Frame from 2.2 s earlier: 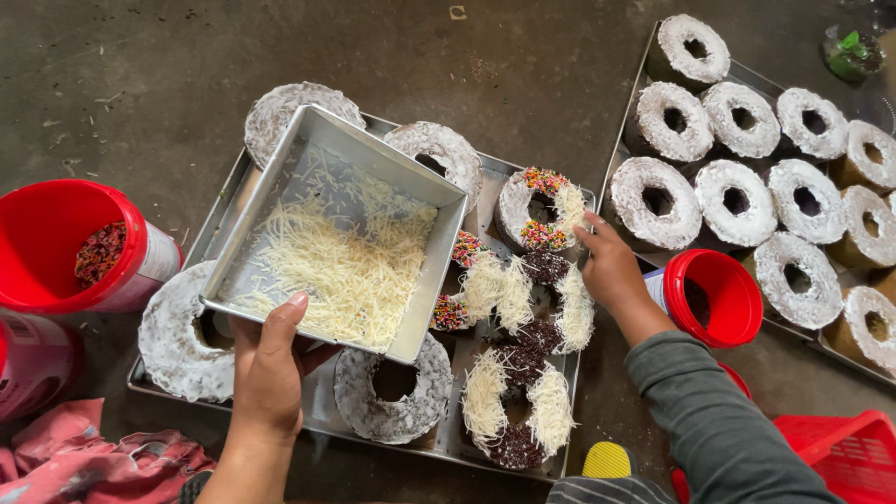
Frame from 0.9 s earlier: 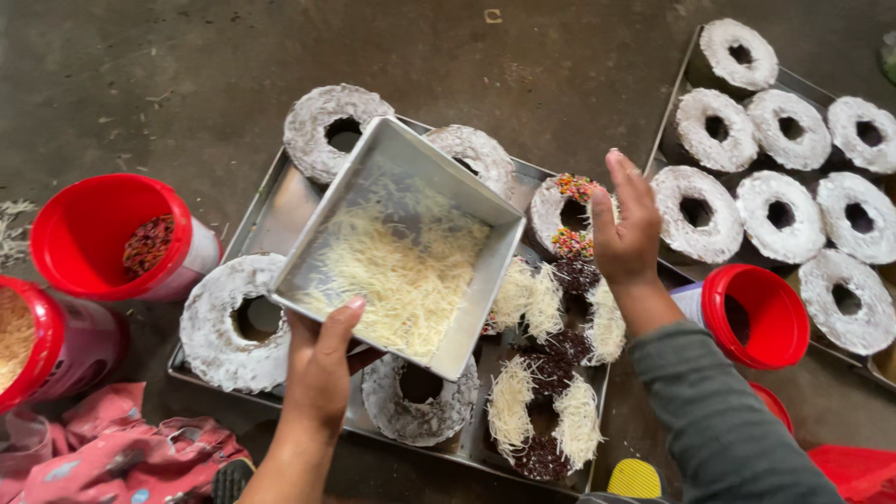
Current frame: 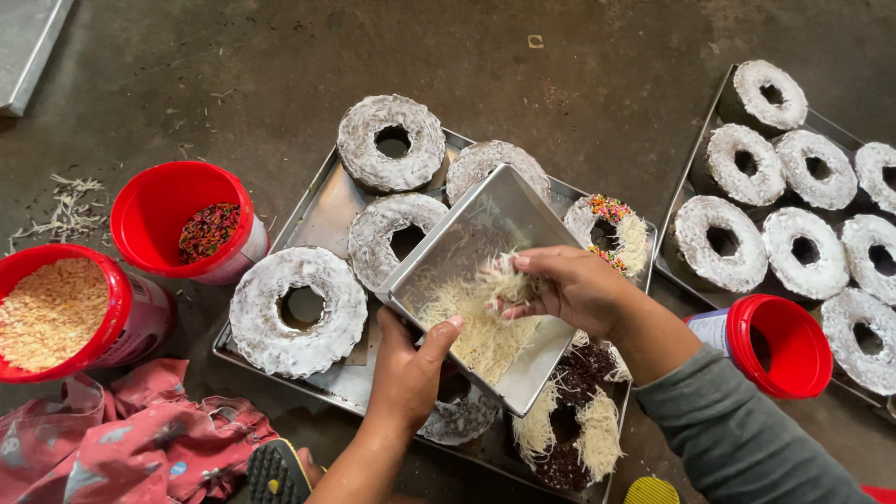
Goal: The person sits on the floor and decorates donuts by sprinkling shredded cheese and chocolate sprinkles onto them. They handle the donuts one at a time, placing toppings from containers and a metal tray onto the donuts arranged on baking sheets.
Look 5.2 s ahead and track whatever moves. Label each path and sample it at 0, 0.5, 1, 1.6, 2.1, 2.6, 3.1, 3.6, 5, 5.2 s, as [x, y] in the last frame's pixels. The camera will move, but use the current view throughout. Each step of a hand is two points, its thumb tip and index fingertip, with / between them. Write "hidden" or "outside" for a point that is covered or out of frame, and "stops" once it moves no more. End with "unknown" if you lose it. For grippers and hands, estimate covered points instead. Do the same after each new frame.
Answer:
square metal pan of shredded cheese: [483, 291] [490, 291] [426, 239] [406, 224] [407, 225] [411, 227] [413, 229] stops
clump of shredded cheese: [504, 280] [585, 230] [590, 226] [583, 226] stops
left hand: [453, 322]/[419, 296] [452, 323]/[422, 291] [388, 290]/[362, 259] [369, 281]/[352, 251] [369, 284]/[346, 253] [373, 285]/[347, 248] [374, 287]/[348, 249] [376, 287]/[354, 249] [378, 290]/[360, 255] [379, 289]/[361, 254]
right hand: [523, 258]/[497, 267] [599, 239]/[577, 228] [600, 243]/[587, 233] [593, 231]/[583, 219] [605, 204]/[593, 192] [617, 238]/[586, 211] [614, 235]/[592, 204] [613, 242]/[589, 215] [605, 273]/[583, 245] [597, 271]/[575, 241]

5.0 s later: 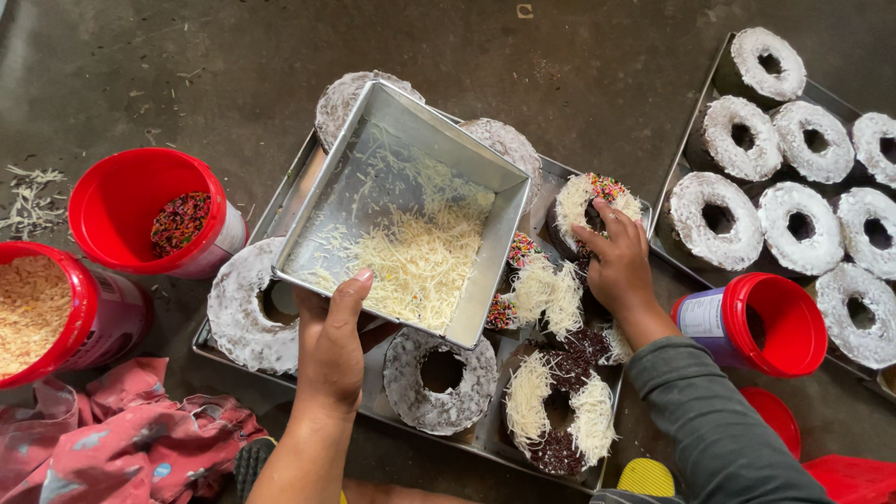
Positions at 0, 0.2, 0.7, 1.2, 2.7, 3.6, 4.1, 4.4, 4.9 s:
square metal pan of shredded cheese: [405, 214] [405, 214] [404, 215] [414, 222] outside outside stops
metal baking tray of decorated donuts: [438, 301] [438, 301] [438, 301] [438, 301] [438, 301] [460, 284] [453, 242] stops
red tub of chocolate sprinkles with purple label: [753, 325] [753, 325] [753, 325] [753, 325] [753, 325] [753, 325] [753, 325] [753, 325] [759, 347]
left hand: [360, 279]/[340, 241] [361, 278]/[341, 240] [360, 278]/[340, 240] [364, 275]/[340, 247] outside [194, 341]/[193, 368] [232, 331]/[238, 376] [241, 336]/[241, 336] [239, 347]/[233, 370]
right hand: [599, 253]/[576, 225] [591, 251]/[568, 221] [561, 223]/[571, 190] [620, 142]/[628, 115] [596, 427]/[594, 394] [615, 392]/[613, 400] [673, 351]/[667, 365] [697, 337]/[669, 332] [736, 368]/[770, 339]

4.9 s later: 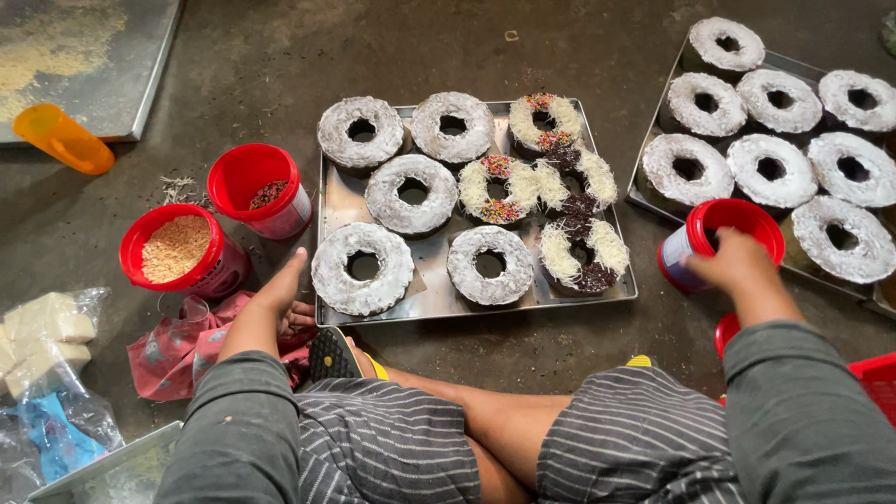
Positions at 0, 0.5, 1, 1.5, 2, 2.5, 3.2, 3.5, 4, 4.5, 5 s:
red tub of chocolate sprinkles with purple label: [721, 246] [700, 292] [689, 294] [676, 289] stops
left hand: [310, 238]/[304, 276] [337, 231]/[291, 225] [327, 212]/[278, 207] [224, 187]/[242, 172] [247, 217]/[272, 217] [228, 197]/[247, 191] [208, 201]/[232, 196] [206, 204]/[233, 197] [208, 201]/[234, 193] [204, 203]/[232, 197] [214, 204]/[242, 201]
right hand: [681, 244]/[710, 222] [684, 262]/[684, 278] [693, 246]/[677, 249] [752, 235]/[726, 241] [773, 190]/[726, 219] [534, 152]/[518, 183] [563, 205]/[546, 234] [528, 213]/[515, 246] [513, 172]/[490, 201] [688, 128]/[674, 169] [659, 286]/[669, 284]

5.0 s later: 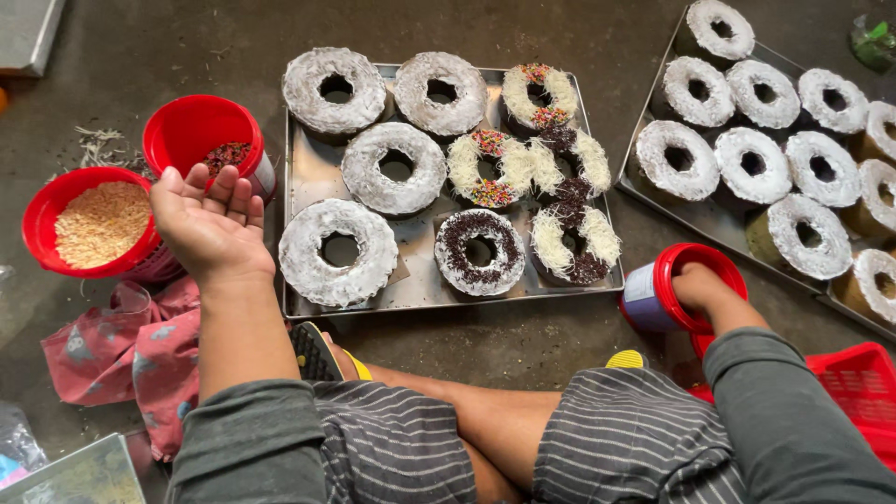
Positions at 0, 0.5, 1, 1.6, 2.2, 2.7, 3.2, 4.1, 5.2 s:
left hand: [165, 174]/[200, 170] [182, 167]/[214, 165] [177, 166]/[210, 165] [170, 164]/[205, 162] [171, 157]/[209, 149] [166, 159]/[209, 152] [207, 162]/[241, 158] [201, 160]/[239, 156] [182, 158]/[230, 147]
right hand: [648, 279]/[656, 277] [727, 251]/[724, 261] [596, 193]/[599, 230] [559, 175]/[546, 206] [513, 130]/[503, 167] [546, 141]/[564, 175] [687, 256]/[680, 259] [731, 226]/[728, 261] [491, 156]/[482, 189]

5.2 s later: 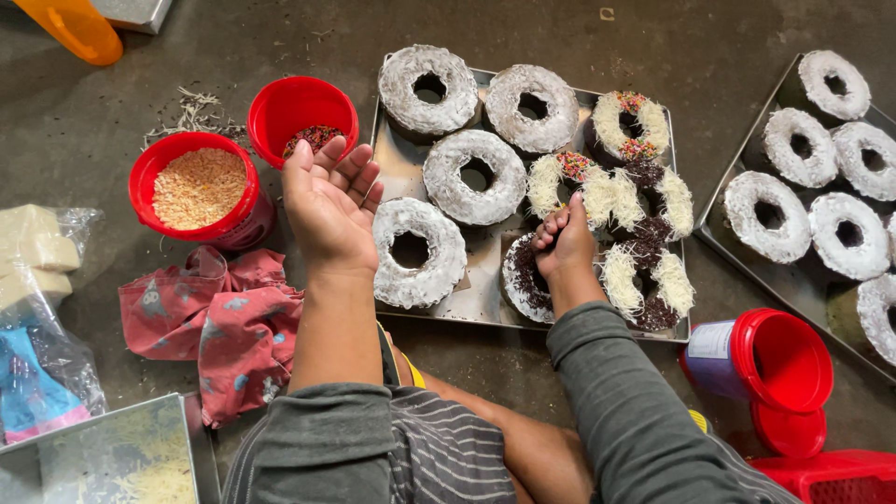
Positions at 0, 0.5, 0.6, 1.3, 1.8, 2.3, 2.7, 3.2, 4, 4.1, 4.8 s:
left hand: [298, 147]/[339, 141] [293, 151]/[338, 144] [292, 151]/[336, 145] [286, 154]/[333, 147] [284, 155]/[333, 148] [286, 150]/[335, 143] [284, 153]/[335, 145] [321, 158]/[363, 155] stops
right hand: [580, 185]/[564, 217] [579, 218]/[565, 252] [583, 225]/[568, 257] [613, 244]/[595, 277] [655, 245]/[620, 271] [638, 197]/[613, 220] [790, 209]/[794, 230] [698, 292]/[705, 269] [553, 282]/[596, 260] [547, 276]/[594, 256] [526, 272]/[535, 230]

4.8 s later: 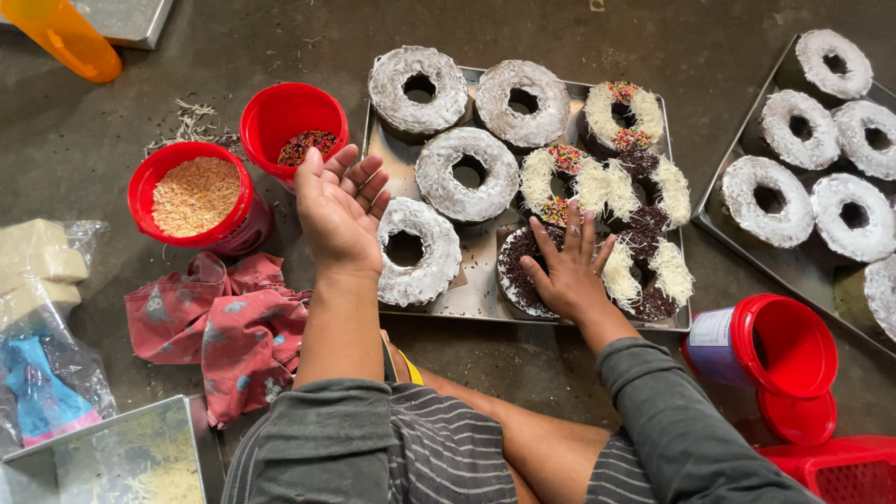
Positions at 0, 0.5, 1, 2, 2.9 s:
right hand: [522, 265]/[530, 223] [512, 295]/[504, 253] [525, 329]/[519, 276] [531, 338]/[539, 280] [555, 317]/[575, 268]

